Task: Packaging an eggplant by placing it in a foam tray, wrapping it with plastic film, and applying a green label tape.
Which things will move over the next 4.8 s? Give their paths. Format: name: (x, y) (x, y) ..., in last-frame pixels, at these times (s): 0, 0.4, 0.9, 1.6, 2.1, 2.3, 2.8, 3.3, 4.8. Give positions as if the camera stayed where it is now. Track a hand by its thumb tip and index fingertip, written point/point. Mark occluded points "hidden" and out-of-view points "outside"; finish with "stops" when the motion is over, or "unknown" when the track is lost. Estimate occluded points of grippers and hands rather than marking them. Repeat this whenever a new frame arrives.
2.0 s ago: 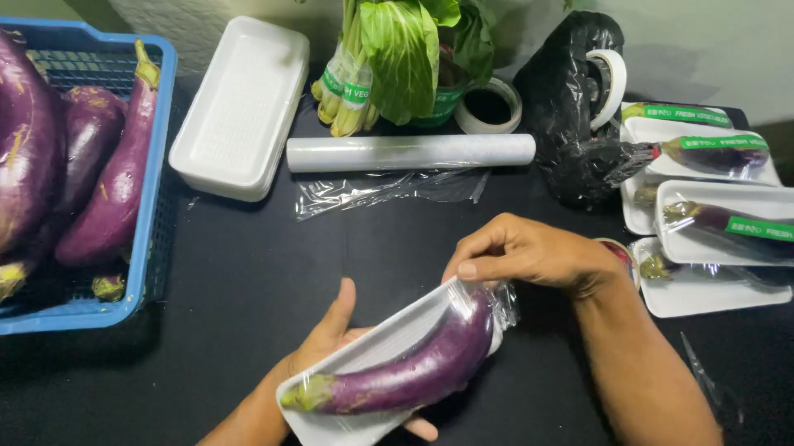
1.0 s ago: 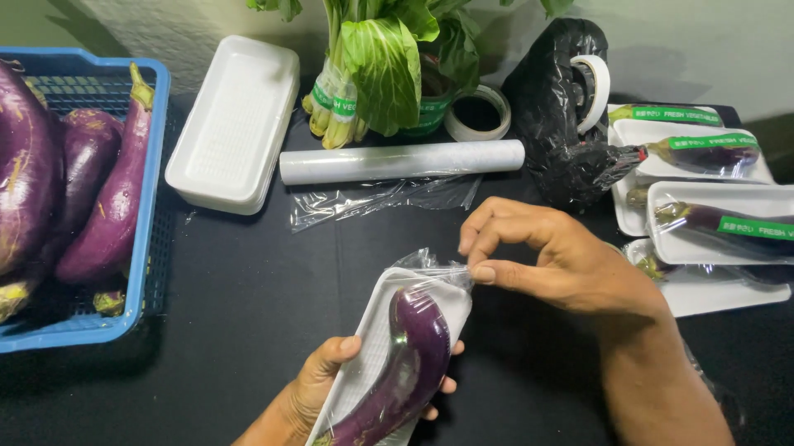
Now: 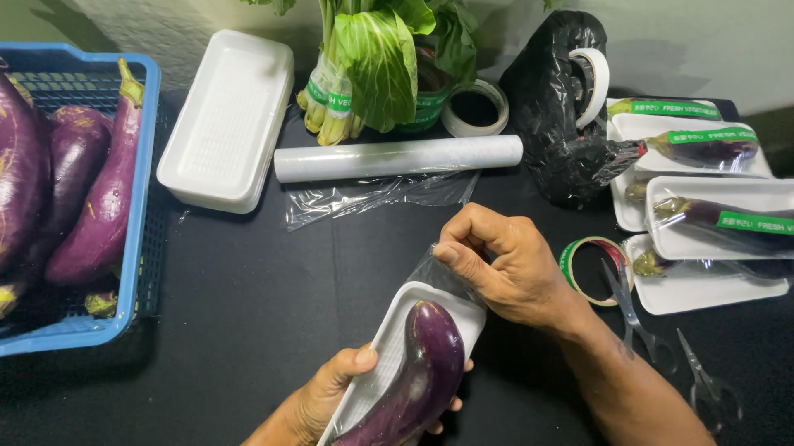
film-wrapped foam tray with eggplant: (404, 372) (422, 383) (411, 382) (391, 377) (362, 365) (360, 359) (343, 345) (360, 338) (371, 347)
left hand: (376, 357)/(457, 346) (394, 383)/(470, 378) (384, 376)/(429, 357) (358, 366)/(443, 331) (337, 335)/(422, 317) (337, 322)/(416, 309) (302, 297)/(404, 307) (336, 292)/(415, 302) (348, 301)/(403, 318)
right hand: (438, 250)/(450, 259) (424, 266)/(440, 282) (399, 297)/(416, 314) (415, 231)/(399, 244) (409, 264)/(409, 331) (409, 248)/(360, 272) (408, 258)/(408, 311) (632, 116)/(607, 139) (545, 249)/(536, 262)

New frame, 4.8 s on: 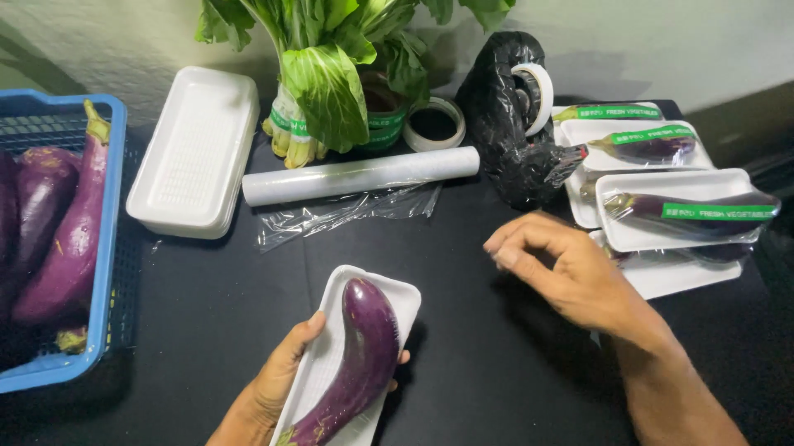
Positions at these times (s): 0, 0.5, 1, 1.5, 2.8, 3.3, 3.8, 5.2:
film-wrapped foam tray with eggplant: (347, 362) (368, 365) (348, 391) (361, 409) (363, 361) (380, 321) (367, 329) (393, 319)
left hand: (322, 318)/(378, 331) (335, 315)/(333, 267) (313, 367)/(365, 271) (336, 390)/(383, 286) (283, 307)/(330, 292) (289, 327)/(312, 276) (324, 275)/(410, 277) (365, 273)/(441, 287)
right hand: (501, 252)/(496, 265) (419, 275)/(427, 280) (442, 317)/(439, 346) (408, 354)/(431, 383) (391, 310)/(386, 346) (400, 352)/(399, 294) (414, 365)/(393, 338) (562, 166)/(566, 182)

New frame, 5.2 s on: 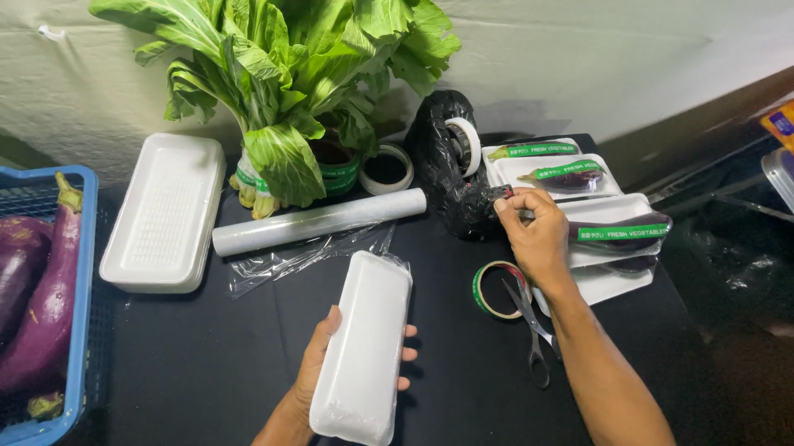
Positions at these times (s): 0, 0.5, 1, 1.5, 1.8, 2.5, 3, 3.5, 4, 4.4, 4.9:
film-wrapped foam tray with eggplant: (362, 347) (361, 343) (348, 328) (378, 339) (383, 367) (380, 348) (375, 334) (382, 341) (383, 341) (383, 336) (364, 327)
left hand: (335, 308)/(404, 313) (330, 302)/(405, 315) (327, 294)/(384, 301) (357, 311)/(406, 307) (366, 316)/(433, 336) (312, 303)/(376, 290) (290, 303)/(362, 296) (293, 299)/(374, 301) (294, 301)/(375, 302) (297, 298)/(375, 298) (294, 295)/(367, 287)
right hand: (499, 201)/(504, 213) (511, 215)/(511, 222) (350, 410)/(365, 409) (383, 418)/(391, 415) (397, 276)/(417, 260) (419, 278)/(415, 282) (484, 238)/(475, 237) (492, 175)/(495, 186) (503, 202)/(506, 211) (509, 207)/(512, 213) (353, 379)/(371, 371)

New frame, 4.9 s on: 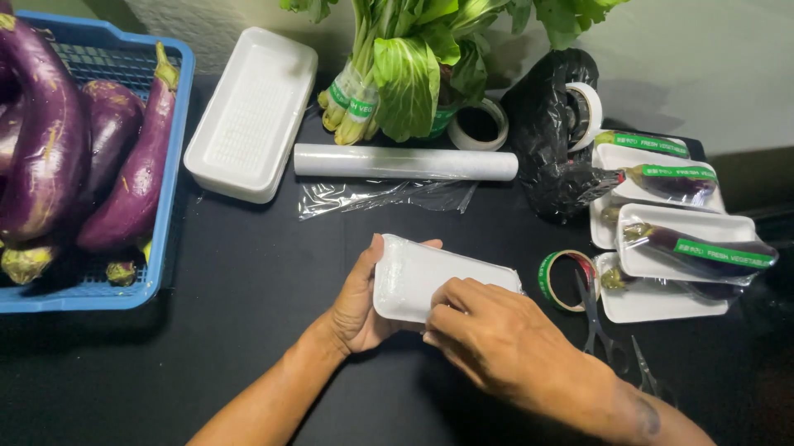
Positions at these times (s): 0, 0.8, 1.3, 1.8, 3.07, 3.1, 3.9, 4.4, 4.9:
film-wrapped foam tray with eggplant: (440, 285) (440, 290) (451, 314) (455, 304) (461, 297) (462, 298) (444, 291) (436, 305) (453, 315)
left hand: (375, 234)/(440, 246) (396, 245)/(445, 253) (403, 240)/(444, 259) (382, 238)/(442, 262) (385, 227)/(437, 258) (385, 227)/(438, 258) (392, 232)/(442, 261) (402, 244)/(447, 274) (406, 239)/(451, 269)
right hand: (425, 333)/(445, 330) (447, 309)/(445, 317) (415, 304)/(427, 255) (650, 166)/(642, 160) (609, 187)/(609, 188) (609, 186)/(609, 189) (451, 319)/(458, 316) (423, 316)/(454, 307) (454, 318)/(459, 329)

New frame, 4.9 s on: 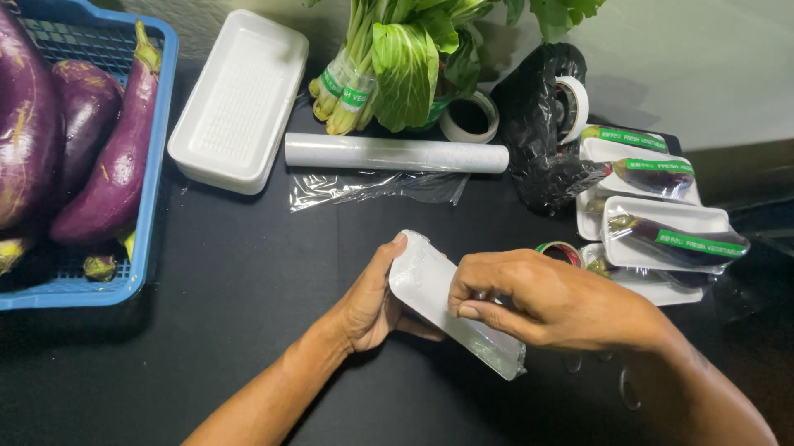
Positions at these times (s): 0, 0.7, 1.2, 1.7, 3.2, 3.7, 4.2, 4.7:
film-wrapped foam tray with eggplant: (454, 305) (429, 276) (445, 310) (441, 279) (464, 313) (457, 297) (448, 307) (446, 304)
left hand: (406, 229)/(448, 260) (408, 234)/(441, 268) (415, 245)/(453, 273) (416, 246)/(453, 267) (407, 237)/(449, 264) (449, 300)/(448, 255) (427, 282)/(461, 272) (425, 279)/(460, 271)
right hand: (459, 306)/(463, 318) (425, 314)/(438, 316) (437, 322)/(461, 316) (454, 316)/(448, 327) (473, 366)/(472, 266) (463, 328)/(464, 257) (613, 158)/(591, 163) (615, 175)/(606, 186)

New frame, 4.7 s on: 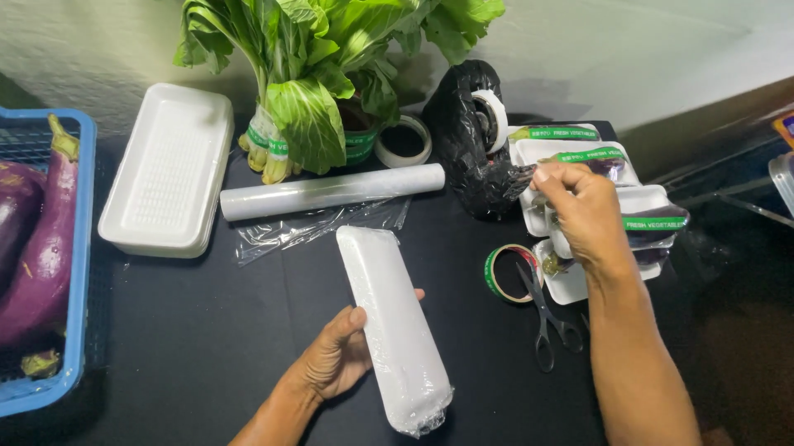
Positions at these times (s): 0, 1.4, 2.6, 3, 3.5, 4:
left hand: (364, 312)/(409, 292) (371, 322)/(419, 298) (392, 333)/(402, 299) (400, 333)/(405, 302) (353, 317)/(408, 307) (344, 301)/(412, 305)
right hand: (537, 173)/(532, 185) (534, 180)/(535, 194) (404, 351)/(428, 347) (405, 354)/(445, 334) (512, 219)/(506, 224) (523, 159)/(523, 173)

